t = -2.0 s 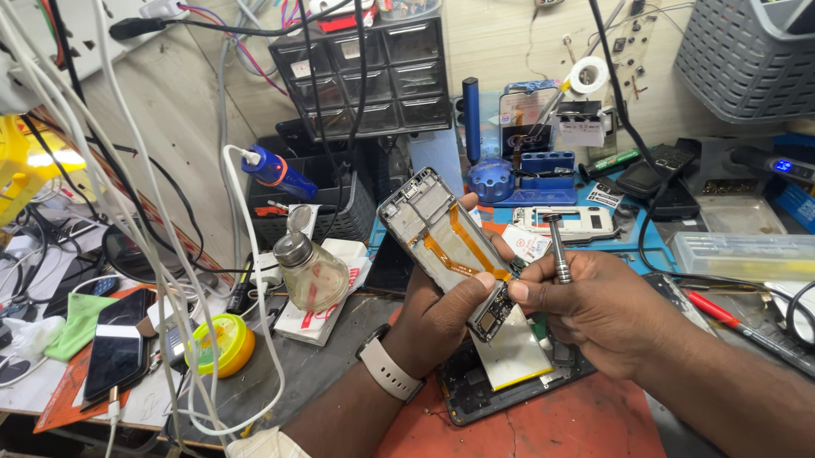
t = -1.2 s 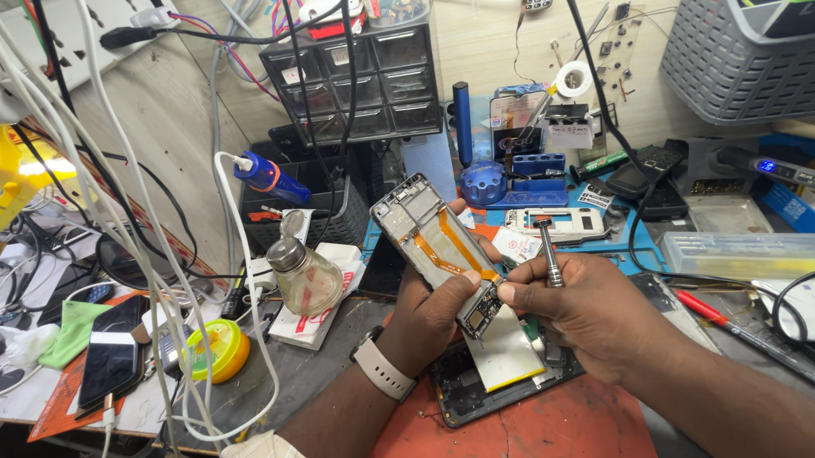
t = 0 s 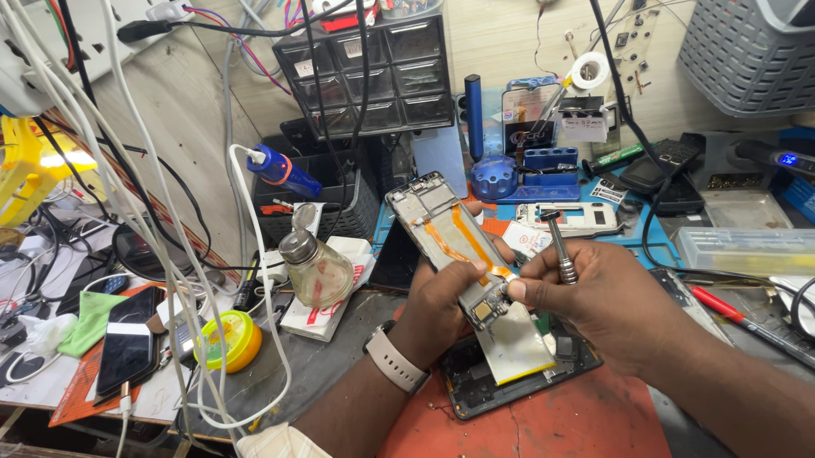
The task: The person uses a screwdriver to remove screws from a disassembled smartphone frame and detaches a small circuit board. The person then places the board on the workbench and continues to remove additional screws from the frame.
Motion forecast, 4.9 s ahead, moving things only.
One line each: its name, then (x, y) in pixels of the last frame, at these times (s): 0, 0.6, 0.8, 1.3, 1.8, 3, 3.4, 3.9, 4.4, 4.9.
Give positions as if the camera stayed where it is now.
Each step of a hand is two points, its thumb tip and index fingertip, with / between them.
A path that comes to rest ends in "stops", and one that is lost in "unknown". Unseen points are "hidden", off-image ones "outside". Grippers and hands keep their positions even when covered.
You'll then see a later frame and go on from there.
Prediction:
silver smartphone frame: (448, 244) (447, 244) (448, 245) (470, 254) (464, 256) (480, 264) (501, 294) (506, 291) (507, 310) (502, 309)
metal precision screwdriver: (560, 248) (520, 297) (516, 300) (519, 302) (540, 280) (539, 272) (603, 209) (576, 224) (563, 244) (560, 247)
small circuit board with orange flex cable: (490, 303) (480, 305) (480, 302) (486, 305) (487, 280) (489, 277) (541, 211) (520, 228) (523, 258) (521, 255)
left hand: (470, 267)/(478, 209) (465, 262)/(480, 212) (462, 260)/(479, 218) (496, 296)/(504, 276) (463, 245)/(502, 226) (451, 229)/(519, 244) (481, 245)/(541, 299) (514, 290)/(542, 284) (493, 257)/(528, 258) (488, 248)/(516, 248)
right hand: (516, 293)/(524, 291) (509, 312)/(492, 283) (521, 313)/(489, 281) (527, 308)/(502, 285) (537, 288)/(515, 263) (510, 298)/(516, 284) (553, 228)/(557, 223) (546, 236)/(543, 224) (529, 268)/(538, 249) (524, 286)/(521, 244)

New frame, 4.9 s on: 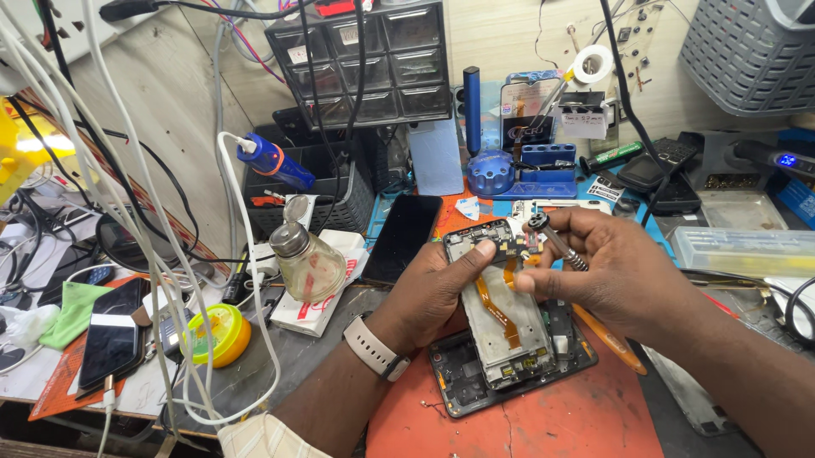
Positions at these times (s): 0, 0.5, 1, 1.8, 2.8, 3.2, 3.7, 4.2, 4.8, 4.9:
silver smartphone frame: (500, 305) (501, 306) (513, 313) (435, 244) (493, 240) (493, 240) (488, 244) (497, 241) (508, 228) (504, 228)
metal precision screwdriver: (560, 244) (562, 247) (562, 247) (533, 322) (547, 251) (545, 255) (539, 264) (553, 245) (564, 227) (560, 227)
small circuit board with orange flex cable: (521, 252) (532, 261) (533, 260) (497, 352) (471, 389) stops
left hand: (487, 244)/(516, 244) (459, 222)/(503, 245) (473, 231)/(509, 259) (370, 191)/(404, 195) (483, 264)/(495, 254) (480, 259)/(494, 253) (466, 238)/(488, 249) (441, 224)/(484, 262) (450, 218)/(462, 232) (477, 250)/(486, 246)
right hand: (524, 283)/(521, 240) (532, 288)/(524, 260) (538, 279)/(542, 269) (545, 340)/(516, 313) (520, 263)/(526, 266) (517, 267)/(530, 275) (509, 277)/(523, 277) (524, 254)/(525, 266) (539, 243)/(525, 247) (536, 244)/(523, 249)

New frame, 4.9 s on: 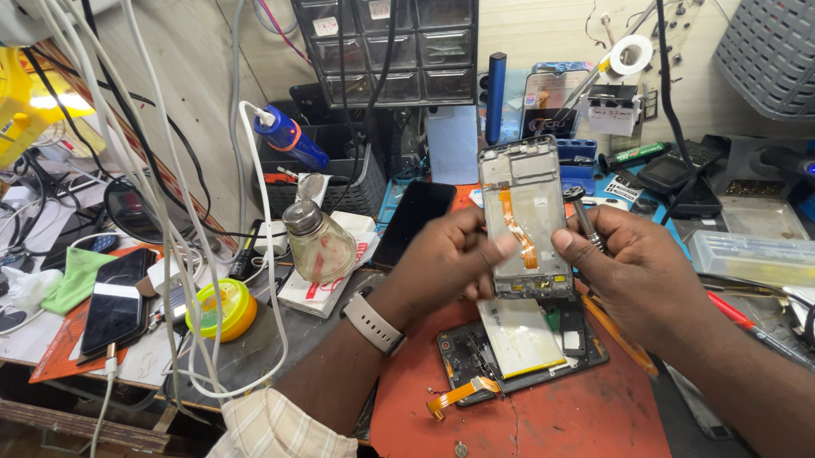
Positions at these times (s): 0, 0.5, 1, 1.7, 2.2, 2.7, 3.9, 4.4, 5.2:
silver smartphone frame: (526, 219) (452, 186) (497, 198) (506, 206) (496, 194) (498, 187) (545, 222) (528, 203) (528, 211)
metal precision screwdriver: (586, 221) (507, 403) (587, 232) (574, 245) (575, 235) (571, 229) (586, 207) (604, 201) (580, 225)
small circuit board with orange flex cable: (480, 378) (482, 377) (518, 261) (524, 269) (520, 258) (518, 250) (547, 295) (538, 274) (538, 279)
left hand: (497, 239)/(505, 236) (449, 195)/(460, 200) (477, 206)/(500, 210) (511, 260)/(508, 216) (505, 248)/(500, 197) (502, 262)/(506, 222) (523, 302)/(543, 271) (511, 279)/(524, 257) (512, 283)/(524, 260)
right hand: (559, 238)/(544, 242) (506, 425)/(487, 367) (561, 254)/(557, 233) (568, 263)/(558, 220) (545, 252)/(537, 259) (547, 250)/(536, 251) (568, 220)/(574, 263) (578, 204)/(573, 235) (556, 254)/(564, 216)

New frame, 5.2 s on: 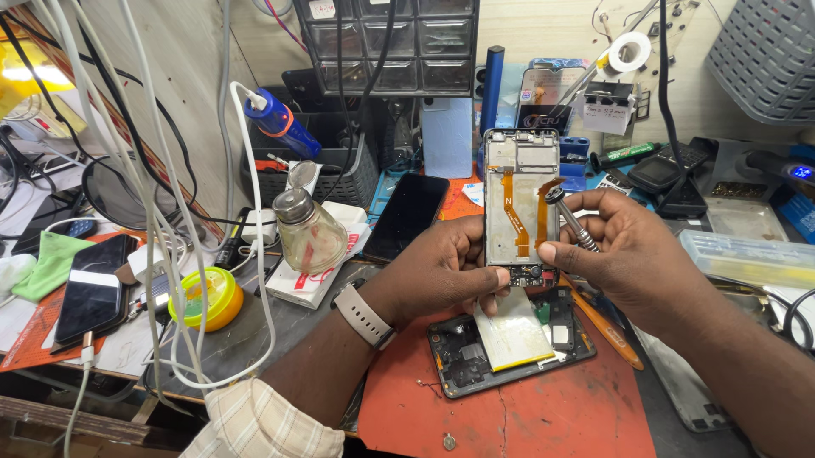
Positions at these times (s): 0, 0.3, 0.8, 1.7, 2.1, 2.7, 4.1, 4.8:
silver smartphone frame: (522, 207) (527, 208) (547, 232) (533, 212) (454, 155) (458, 158) (474, 184) (491, 203)
metal precision screwdriver: (573, 223) (584, 215) (608, 200) (597, 198) (567, 271) (596, 259) (574, 269) (530, 290)
small circuit board with orange flex cable: (531, 275) (534, 280) (544, 306) (542, 282) (490, 206) (493, 209) (499, 232) (500, 255)
black speaker module: (560, 326) (560, 326) (560, 326) (560, 326) (562, 316) (565, 320) (521, 252) (519, 242)
left hand: (506, 278)/(517, 256) (508, 284)/(521, 262) (519, 309)/(537, 285) (510, 277)/(525, 258) (467, 214)/(474, 197) (468, 217)/(474, 200) (469, 230)/(484, 231) (493, 228)/(489, 255)
right hand: (549, 250)/(557, 214) (553, 247)/(545, 233) (575, 219)/(573, 233) (575, 202)/(573, 200) (543, 334)/(563, 264) (582, 303)/(571, 290) (566, 271)/(570, 256) (552, 274)/(545, 261)

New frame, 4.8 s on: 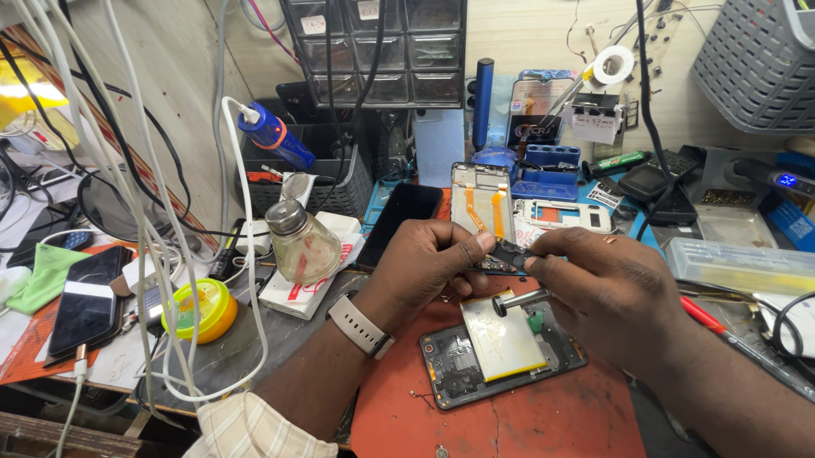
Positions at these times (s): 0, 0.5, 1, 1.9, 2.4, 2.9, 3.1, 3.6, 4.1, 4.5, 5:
silver smartphone frame: (484, 212) (496, 209) (495, 210) (483, 157) (463, 150) (485, 179) (486, 180) (488, 184) (488, 186) (495, 189) (507, 184)
metal precision screwdriver: (523, 299) (540, 296) (543, 294) (638, 213) (615, 218) (589, 212) (581, 217) (565, 233) (566, 231) (560, 248) (561, 231)
small circuit board with orange flex cable: (494, 265) (508, 264) (510, 266) (500, 229) (504, 218) (518, 226) (519, 226) (522, 227) (523, 228) (521, 230) (527, 234)
black speaker module: (508, 253) (518, 246) (517, 245) (556, 214) (543, 229) (520, 244) (516, 245) (509, 250) stops
left hand: (486, 238)/(483, 265) (484, 239)/(490, 258) (483, 258)/(490, 257) (476, 245)/(497, 215) (485, 248)/(492, 203) (503, 279)/(509, 218) (506, 286)/(510, 222) (509, 287)/(513, 219) (510, 288)/(513, 219) (496, 277)/(508, 214) (490, 267)/(510, 209)
right hand: (544, 283)/(537, 270) (552, 279)/(549, 262) (556, 273)/(549, 260) (591, 238)/(594, 227) (581, 239)/(591, 237) (565, 227)/(562, 243) (560, 232)/(556, 244) (541, 249)/(539, 262) (540, 243)/(539, 260) (526, 251)/(546, 269) (542, 245)/(524, 254)

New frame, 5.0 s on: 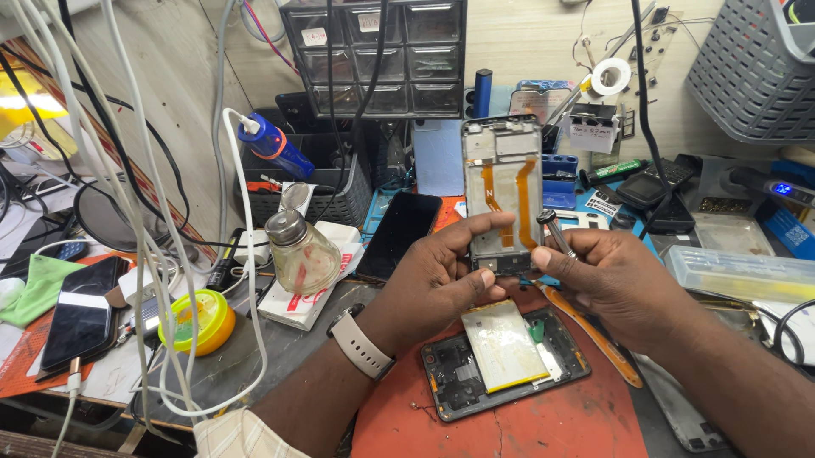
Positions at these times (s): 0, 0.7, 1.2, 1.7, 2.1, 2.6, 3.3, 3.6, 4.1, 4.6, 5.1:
silver smartphone frame: (504, 193) (518, 205) (495, 197) (477, 189) (480, 190) (483, 193) (481, 197) (488, 197) stops
metal precision screwdriver: (559, 239) (546, 256) (552, 244) (579, 256) (559, 240) (554, 249) (571, 245) (574, 244) (569, 248) (579, 240) (577, 242)
small circuit board with orange flex cable: (526, 243) (536, 225) (522, 244) (507, 231) (511, 233) (511, 237) (510, 237) (513, 240) stops
left hand: (490, 276)/(509, 218) (487, 279)/(521, 254) (485, 274)/(508, 239) (478, 262)/(495, 239) (484, 266)/(492, 253) (482, 267)/(491, 253) (489, 264)/(491, 257) (486, 255)/(494, 254) (497, 268)/(491, 262) stops
right hand: (540, 254)/(523, 263) (520, 271)/(516, 269) (528, 263)/(519, 258) (579, 218)/(567, 235) (559, 257)/(578, 214) (549, 263)/(567, 228) (561, 259)/(586, 226) (561, 260)/(587, 225) (557, 263)/(579, 228) (571, 255)/(592, 221) (566, 258)/(591, 224)

